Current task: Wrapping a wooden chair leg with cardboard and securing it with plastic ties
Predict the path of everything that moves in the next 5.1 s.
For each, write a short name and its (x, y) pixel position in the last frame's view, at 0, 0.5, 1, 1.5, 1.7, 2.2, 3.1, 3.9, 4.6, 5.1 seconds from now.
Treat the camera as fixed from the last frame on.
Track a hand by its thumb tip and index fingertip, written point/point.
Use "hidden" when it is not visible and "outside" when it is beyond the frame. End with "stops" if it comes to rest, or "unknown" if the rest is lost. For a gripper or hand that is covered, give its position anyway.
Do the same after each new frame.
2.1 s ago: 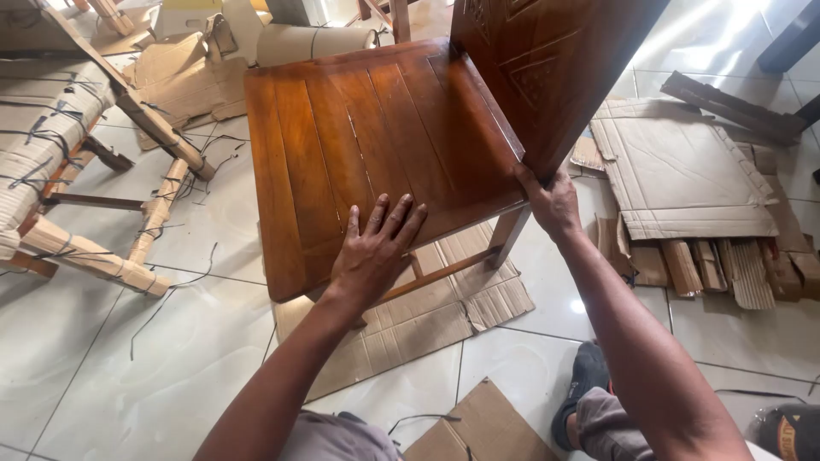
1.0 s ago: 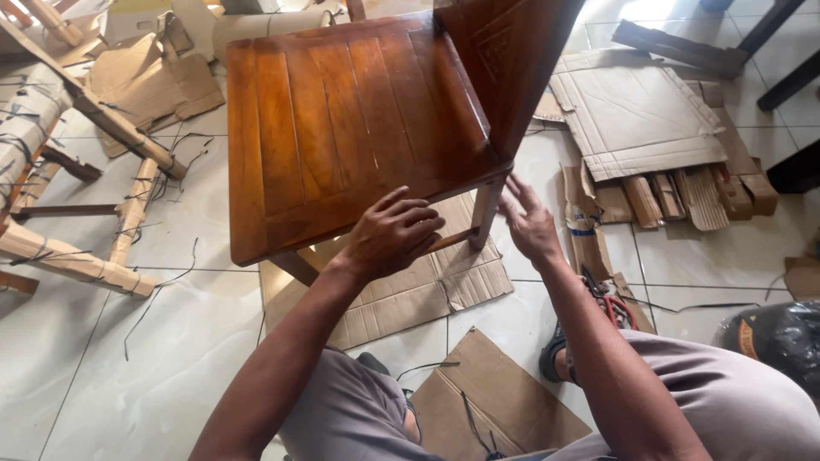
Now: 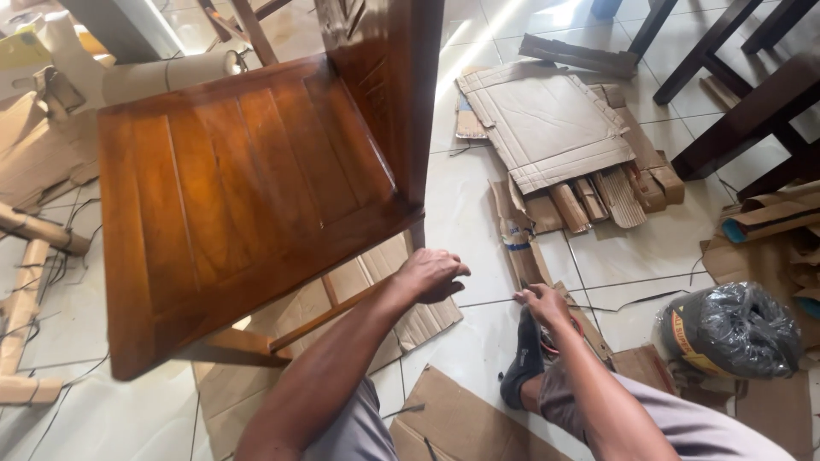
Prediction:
cardboard strip with blue tape: (516, 237) (516, 237) (507, 235) (490, 230) (459, 252) (438, 309) (432, 275) (417, 249) (421, 249) (425, 278)
left hand: (462, 285)/(463, 279) (467, 275)/(470, 269) (438, 280)/(443, 274) (401, 299)/(406, 286) (397, 304)/(404, 278) (420, 303)/(426, 295) (410, 289)/(419, 281) (408, 261)/(383, 244) (436, 247)/(414, 236) (432, 249)/(419, 240)
right hand: (523, 291)/(528, 288) (529, 288)/(529, 284) (527, 274)/(527, 262) (525, 260)/(521, 252) (504, 262)/(497, 254) (462, 277)/(464, 286) (438, 300)/(452, 261) (407, 262)/(416, 242) (422, 261)/(420, 243) (435, 300)/(443, 270)

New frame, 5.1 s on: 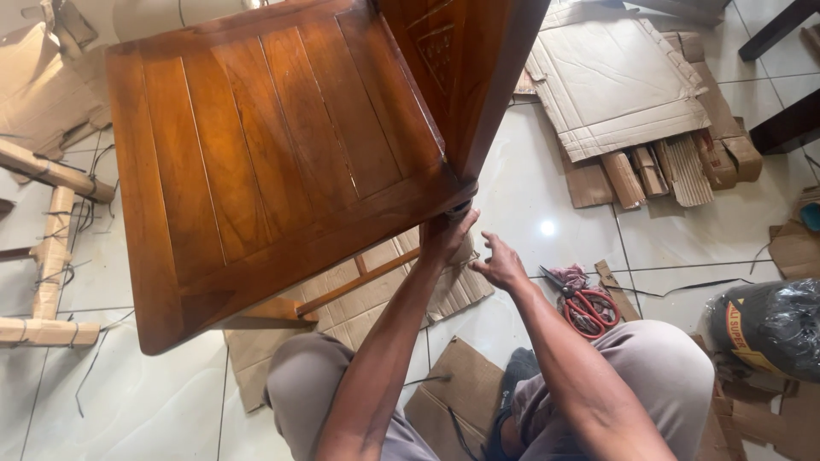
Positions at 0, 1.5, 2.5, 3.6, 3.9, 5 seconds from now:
cardboard strip with blue tape: (463, 241) (456, 282) (549, 269) stops
large square cardboard sheet: (612, 82) (612, 82) (612, 82) (612, 82) (612, 82) (527, 138)
bundle of cardboard strips: (656, 173) (656, 173) (656, 173) (656, 173) (656, 173) (630, 184)
left hand: (482, 214)/(465, 202) (433, 299)/(407, 275) (552, 307)/(538, 283) (602, 172)/(609, 161) (602, 175)/(611, 156) (483, 229)/(477, 228)
right hand: (472, 265)/(483, 233) (489, 328)/(491, 300) (631, 259)/(654, 242) (686, 220)/(696, 208) (690, 190)/(696, 182) (600, 220)/(600, 219)

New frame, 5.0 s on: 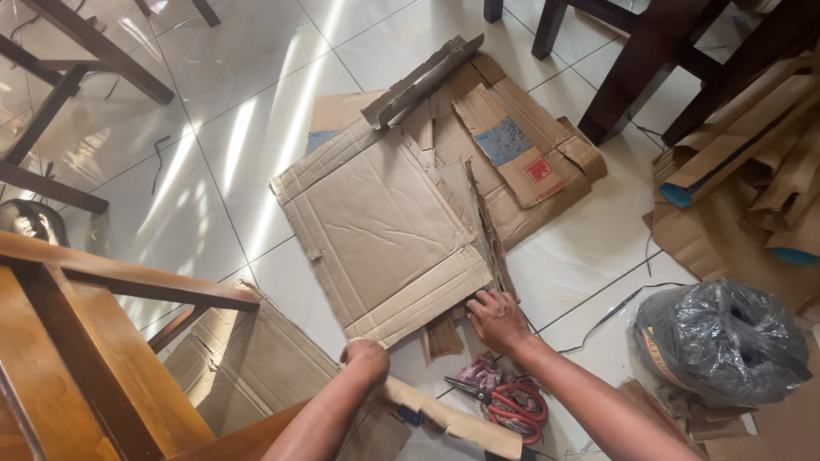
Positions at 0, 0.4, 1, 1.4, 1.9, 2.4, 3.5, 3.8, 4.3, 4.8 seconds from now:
large square cardboard sheet: (381, 237) (368, 238) (351, 236) stops
bundle of cardboard strips: (484, 250) (474, 245) (488, 241) (456, 258) (472, 280) hidden (458, 302) stops
plain curved cardboard strip: hidden hidden hidden hidden (477, 278) (479, 252) (292, 434) (285, 433) (287, 431) (288, 405)
left hand: (378, 364)/(374, 361) (417, 322)/(413, 320) (456, 322)/(453, 301) (466, 295)/(447, 289) (462, 309)/(462, 305) (447, 292)/(441, 282) (299, 458)/(303, 454) (284, 454)/(260, 439) (299, 442)/(255, 430) (305, 400)/(280, 383)
right hand: (470, 314)/(472, 308) (495, 299)/(496, 282) (510, 288)/(519, 275) (488, 315)/(491, 298) (470, 325)/(476, 310) (496, 325)/(483, 313) outside/(298, 417) outside/(283, 425) (303, 432)/(289, 402) (307, 415)/(305, 399)

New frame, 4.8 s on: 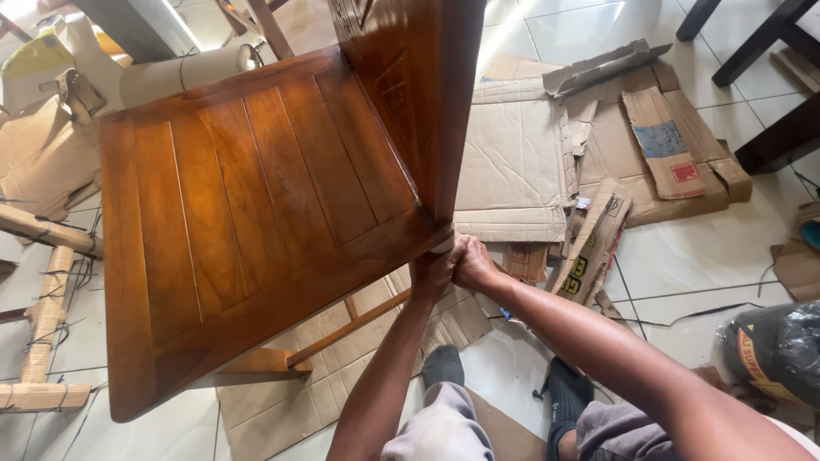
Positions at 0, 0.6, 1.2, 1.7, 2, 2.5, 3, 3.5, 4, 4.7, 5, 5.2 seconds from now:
polished wooden chair: (301, 211) (301, 211) (301, 211) (321, 196) (325, 191) (325, 188) (317, 202) (322, 205) (316, 208) (320, 233) stops
plain curved cardboard strip: (445, 250) (446, 250) (458, 267) (455, 272) (458, 276) (449, 283) (448, 289) (445, 290) (448, 297) (453, 302) (452, 297) (451, 304)
left hand: (475, 245)/(451, 229) (480, 238)/(458, 230) (470, 269)/(465, 253) (379, 328)/(350, 306) (352, 346)/(351, 329) (324, 339)/(336, 318) (358, 378)/(362, 362) (477, 304)/(427, 280) (479, 295)/(458, 274) (477, 300)/(475, 290) (487, 299)/(463, 279) (484, 316)/(442, 281)
right hand: (448, 268)/(448, 258) (457, 259)/(459, 262) (468, 262)/(465, 275) (443, 279)/(457, 268) (440, 281)/(456, 267) (433, 288)/(447, 272) (429, 297)/(444, 283) (448, 290)/(455, 263) (443, 306)/(446, 284) (497, 378)/(494, 369) (485, 427)/(472, 418) (476, 438)/(463, 430)

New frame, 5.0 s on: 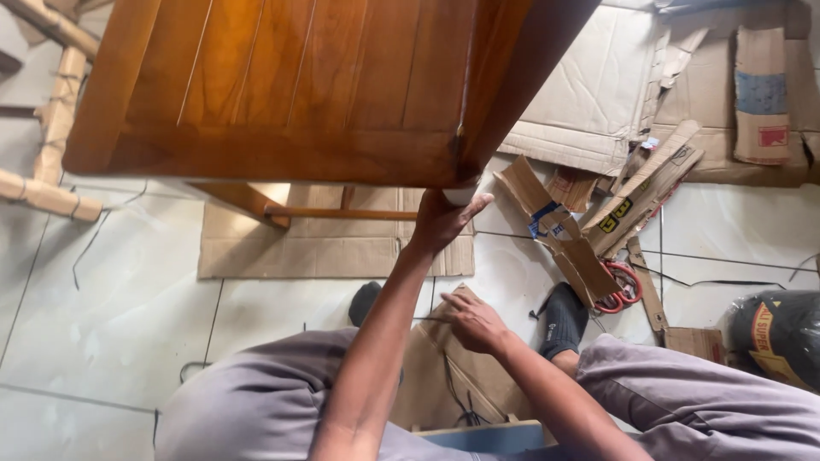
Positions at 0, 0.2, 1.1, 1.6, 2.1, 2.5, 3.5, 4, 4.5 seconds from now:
short black plastic tie: (432, 319) (420, 321) (463, 264) (441, 307) (462, 312) stops
long black plastic tie: (451, 382) (451, 382) (451, 382) (451, 382) (450, 369) (451, 336) (521, 316) (499, 262) (507, 257)
left hand: (497, 203)/(476, 179) (488, 216)/(453, 174) (438, 273)/(441, 268) (425, 303)/(429, 302) (413, 297)/(415, 284) (420, 297)/(424, 285) (409, 230)/(406, 220) (494, 193)/(464, 168) (492, 194)/(478, 176)
right hand: (455, 331)/(445, 322) (444, 340)/(434, 330) (491, 253)/(481, 239) (468, 298)/(470, 294) (448, 366)/(454, 365) (460, 305)/(462, 307) (538, 245)/(539, 255) (500, 167)/(495, 166) (447, 196)/(458, 152)

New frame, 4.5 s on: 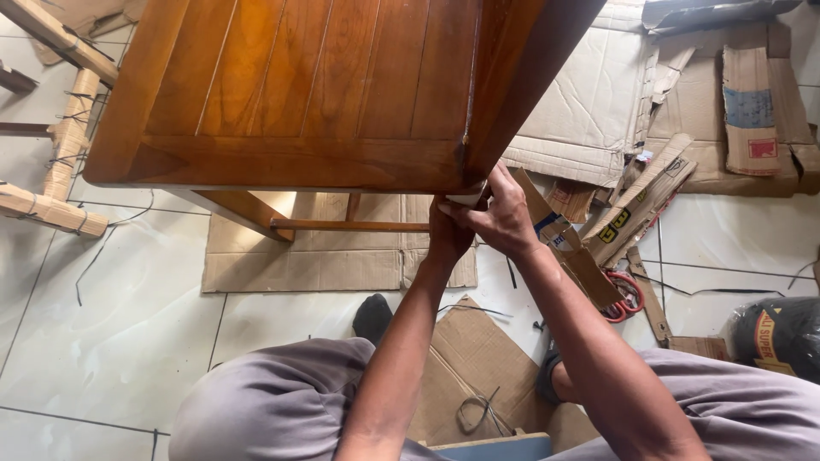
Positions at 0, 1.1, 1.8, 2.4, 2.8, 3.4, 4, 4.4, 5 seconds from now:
long black plastic tie: (509, 266) (455, 234) (462, 236) (464, 240) (464, 240) (460, 232) (459, 233) (466, 230) (467, 226)
left hand: (493, 207)/(479, 191) (446, 220)/(453, 223) (463, 217)/(466, 223) (475, 231)/(472, 234) (473, 232)/(471, 234) (457, 241)/(456, 238) (458, 234)/(456, 239) (453, 223)/(456, 222) (452, 224)/(460, 224)
right hand: (450, 209)/(461, 167) (443, 209)/(465, 176) (480, 223)/(479, 206) (468, 262)/(465, 255) (478, 221)/(477, 218) (463, 227)/(466, 224) (468, 243)/(460, 230) (468, 236)/(468, 236) (475, 232)/(470, 238)

